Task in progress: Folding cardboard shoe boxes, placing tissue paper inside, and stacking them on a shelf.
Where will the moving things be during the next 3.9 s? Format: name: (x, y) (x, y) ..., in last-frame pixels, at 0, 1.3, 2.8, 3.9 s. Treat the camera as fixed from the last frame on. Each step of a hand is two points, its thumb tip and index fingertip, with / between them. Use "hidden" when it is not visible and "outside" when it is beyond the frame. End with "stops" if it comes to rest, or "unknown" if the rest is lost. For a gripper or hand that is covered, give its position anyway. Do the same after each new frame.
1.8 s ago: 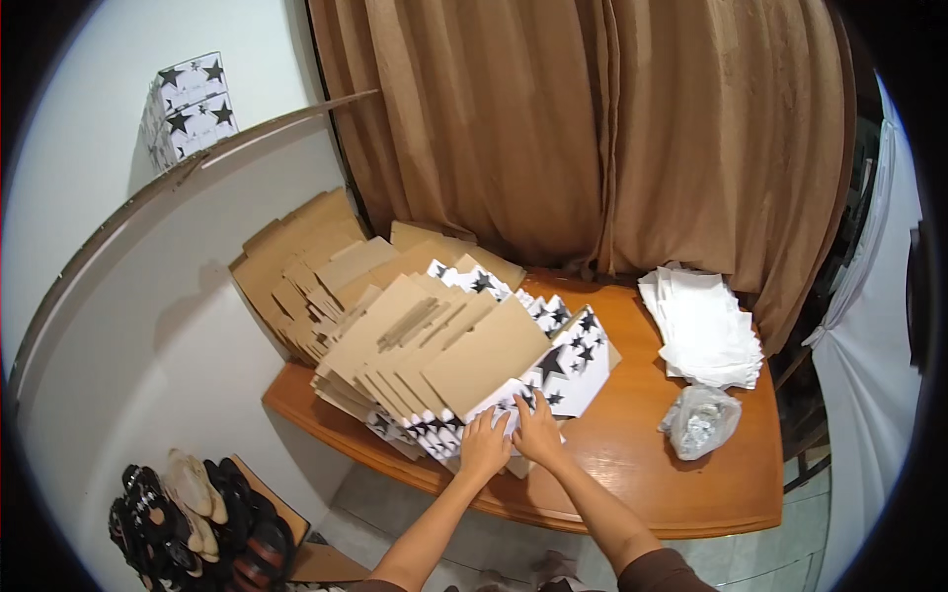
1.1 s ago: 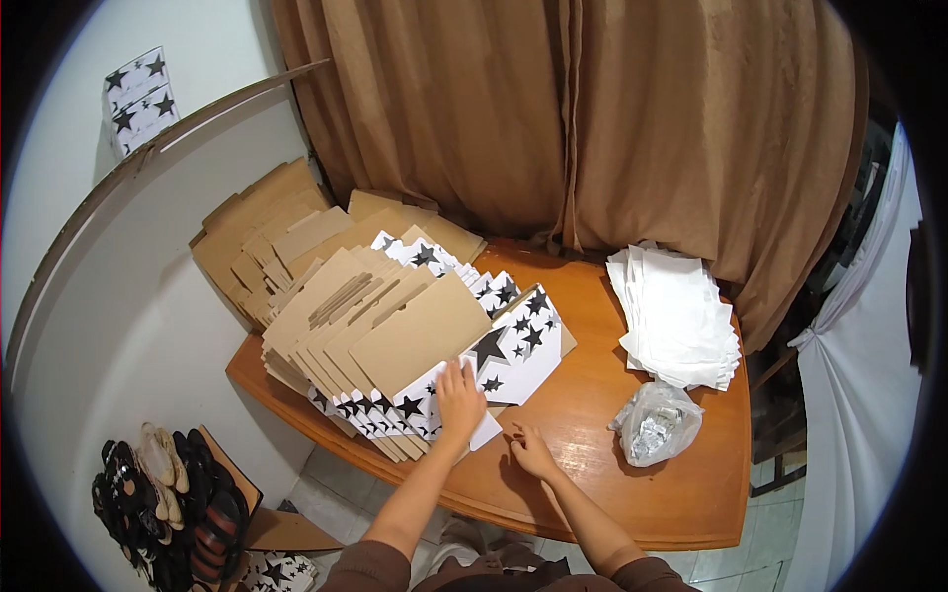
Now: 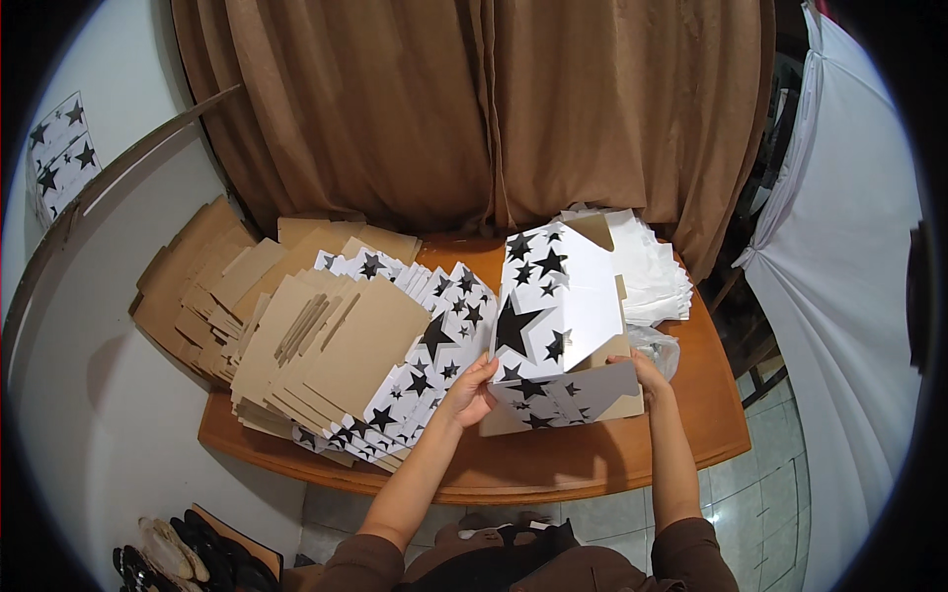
star-patterned cardboard shoe box: (563, 329) (545, 382) stops
left hand: (495, 357)/(508, 350) (514, 418)/(503, 406) (533, 374)/(534, 332) (529, 415)/(533, 402)
right hand: (610, 357)/(604, 350) (572, 388)/(583, 349) (556, 403)/(567, 364) (565, 392)/(566, 368)

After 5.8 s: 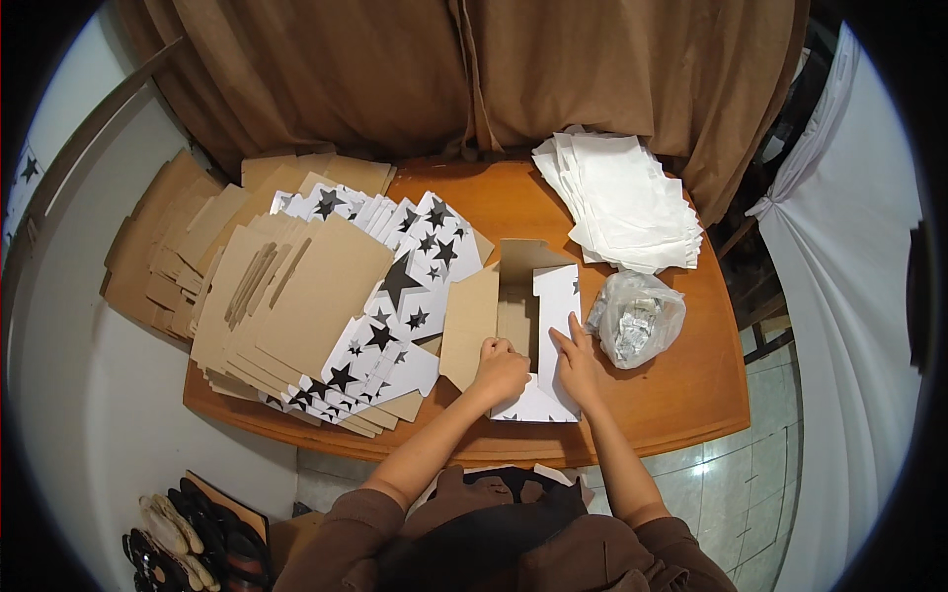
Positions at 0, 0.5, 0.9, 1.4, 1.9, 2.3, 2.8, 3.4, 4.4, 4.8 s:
star-patterned cardboard shoe box: (521, 334) (525, 330) (527, 337) (531, 342) (531, 343) (530, 342) (534, 340) (538, 339) (539, 336) (561, 254)
left hand: (525, 381)/(517, 375) (495, 337)/(486, 300) (521, 263)/(531, 227) (516, 311)/(534, 301) (519, 297)/(528, 287) (522, 299)/(526, 288) (481, 299)/(464, 267) (536, 340)/(523, 310) (526, 313)/(508, 295) (479, 235)/(498, 230)
right hand: (565, 353)/(552, 332) (562, 354)/(551, 332) (536, 317)/(547, 286) (538, 320)/(551, 287) (537, 320)/(552, 287) (549, 315)/(554, 279) (554, 313)/(558, 283) (560, 309)/(567, 281) (566, 313)/(576, 292) (624, 270)/(615, 247)

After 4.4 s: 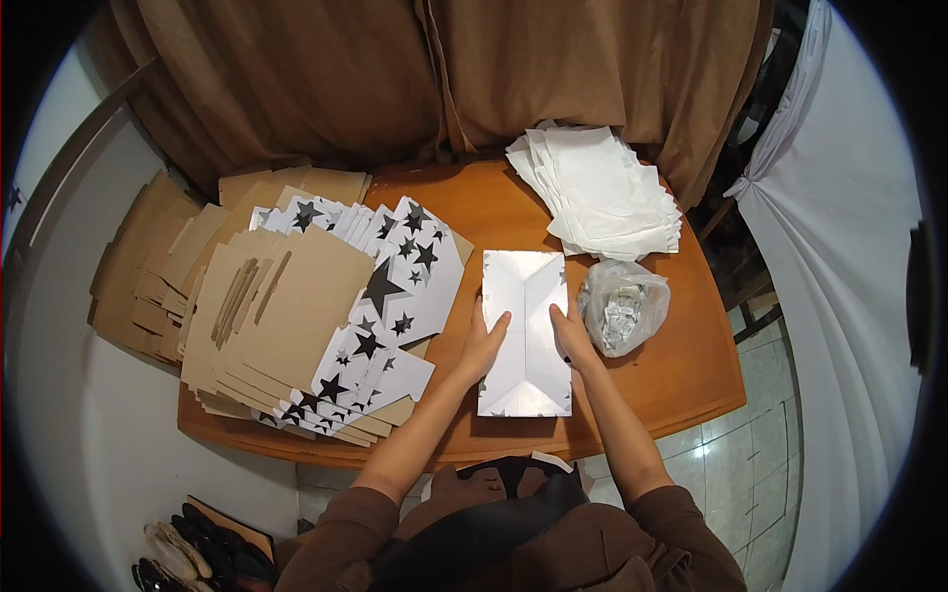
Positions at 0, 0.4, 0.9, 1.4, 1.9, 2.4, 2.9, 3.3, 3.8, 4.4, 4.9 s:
star-patterned cardboard shoe box: (524, 333) (539, 249) (526, 306) (524, 312) (527, 334) (523, 363) (506, 358) (508, 348) (508, 335) stops
left hand: (508, 312)/(489, 296) (454, 237)/(473, 231) (497, 374)/(479, 339) (501, 374)/(496, 346) (500, 365)/(497, 347) (514, 415)/(502, 415) (516, 412)/(501, 415) (480, 392)/(457, 372) (436, 383)/(415, 358) (440, 389)/(419, 363) (418, 395)/(412, 383)
right hand: (549, 308)/(558, 287) (604, 259)/(593, 237) (574, 360)/(583, 324) (555, 385)/(571, 344) (591, 360)/(585, 335) (605, 340)/(604, 317) (574, 321)/(581, 303) (565, 313)/(563, 286) (471, 407)/(446, 389) (528, 414)/(470, 400) (511, 396)/(498, 386)

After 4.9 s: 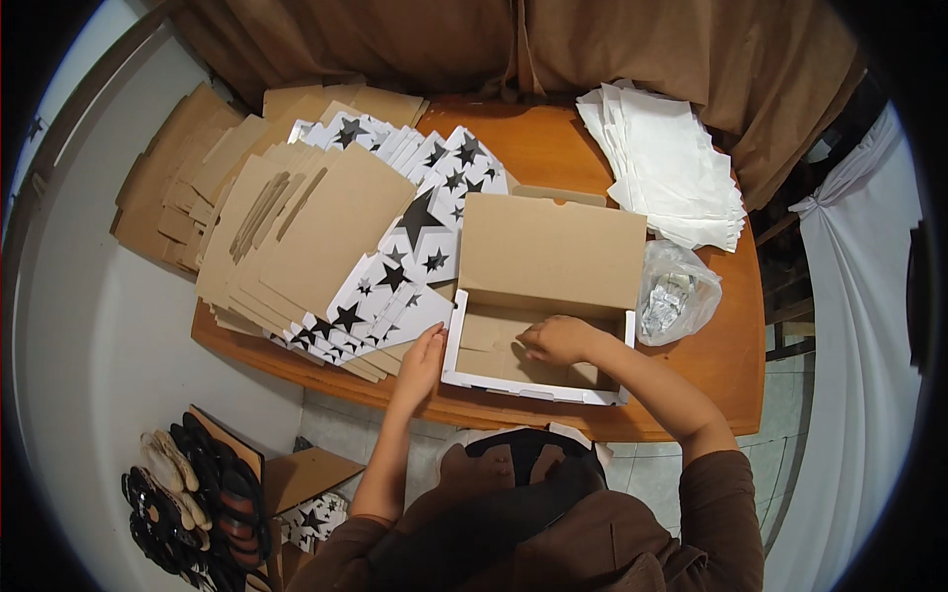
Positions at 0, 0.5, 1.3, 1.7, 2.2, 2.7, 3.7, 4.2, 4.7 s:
left hand: (439, 338)/(436, 324) (443, 354)/(442, 340) (450, 386)/(453, 363) (435, 380)/(437, 363) (443, 384)/(445, 379) (427, 361)/(430, 336) (458, 366)/(437, 378) (447, 374)/(432, 379) (496, 388)/(495, 366)
right hand: (534, 360)/(523, 345) (485, 366)/(482, 358) (597, 407)/(589, 382) (600, 407)/(591, 385) (610, 401)/(606, 392) (571, 379)/(572, 363) (458, 302)/(463, 303) (458, 303)/(460, 302) (610, 327)/(584, 317)

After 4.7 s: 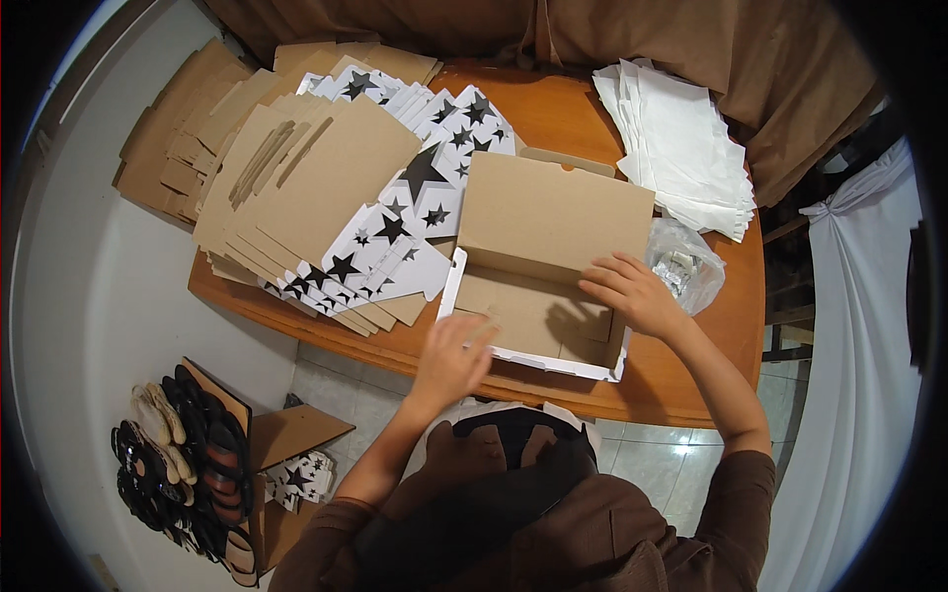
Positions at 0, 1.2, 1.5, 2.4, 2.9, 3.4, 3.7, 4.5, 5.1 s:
star-patterned cardboard shoe box: (545, 272) (552, 273) (560, 263) (556, 247) stops
white tissue paper sheet: hidden hidden hidden (694, 141) (709, 142) (732, 158) (728, 196) (577, 221) (565, 305)
left hand: (488, 348)/(489, 325) (605, 376)/(595, 372) (614, 363)/(598, 357) (664, 208)/(661, 196) (679, 193)/(673, 186) (685, 180)/(684, 168) (696, 233)/(704, 216) (523, 257)/(456, 165) (512, 277)/(497, 222)
right hand: (609, 298)/(584, 284) (622, 302)/(616, 304) (629, 299)/(614, 301) (701, 202)/(698, 204) (713, 204)/(720, 201) (731, 184)/(744, 170) (746, 213)/(740, 221) (571, 260)/(514, 243) (649, 261)/(640, 245)

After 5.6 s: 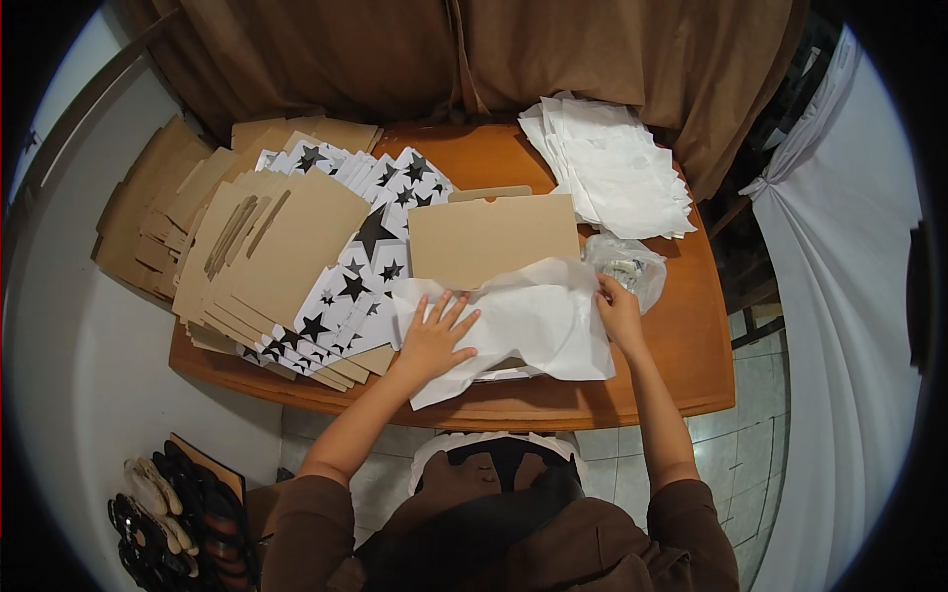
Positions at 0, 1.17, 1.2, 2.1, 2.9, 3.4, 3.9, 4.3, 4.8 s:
star-patterned cardboard shoe box: (498, 269) (498, 269) (498, 269) (498, 269) (498, 269) (498, 269) (498, 281) (496, 287) (506, 291)
white tissue paper sheet: (511, 326) (502, 346) (502, 346) (500, 341) (485, 341) stops
small silica gel packet: hidden hidden hidden hidden hidden (608, 283) (458, 331) stops
left hand: (475, 352)/(477, 311) (483, 381)/(489, 333) (483, 384)/(487, 333) (441, 360)/(445, 333) (596, 311)/(598, 293) (583, 316)/(582, 298) (428, 343)/(422, 329) (427, 362)/(413, 369) (437, 365)/(425, 375)
right hand: (593, 298)/(599, 275) (530, 373)/(499, 334) (533, 374)/(500, 334) (555, 341)/(547, 313) (610, 290)/(610, 283) (606, 288)/(608, 285) (486, 305)/(483, 291) (423, 302)/(415, 300) (428, 305)/(433, 308)

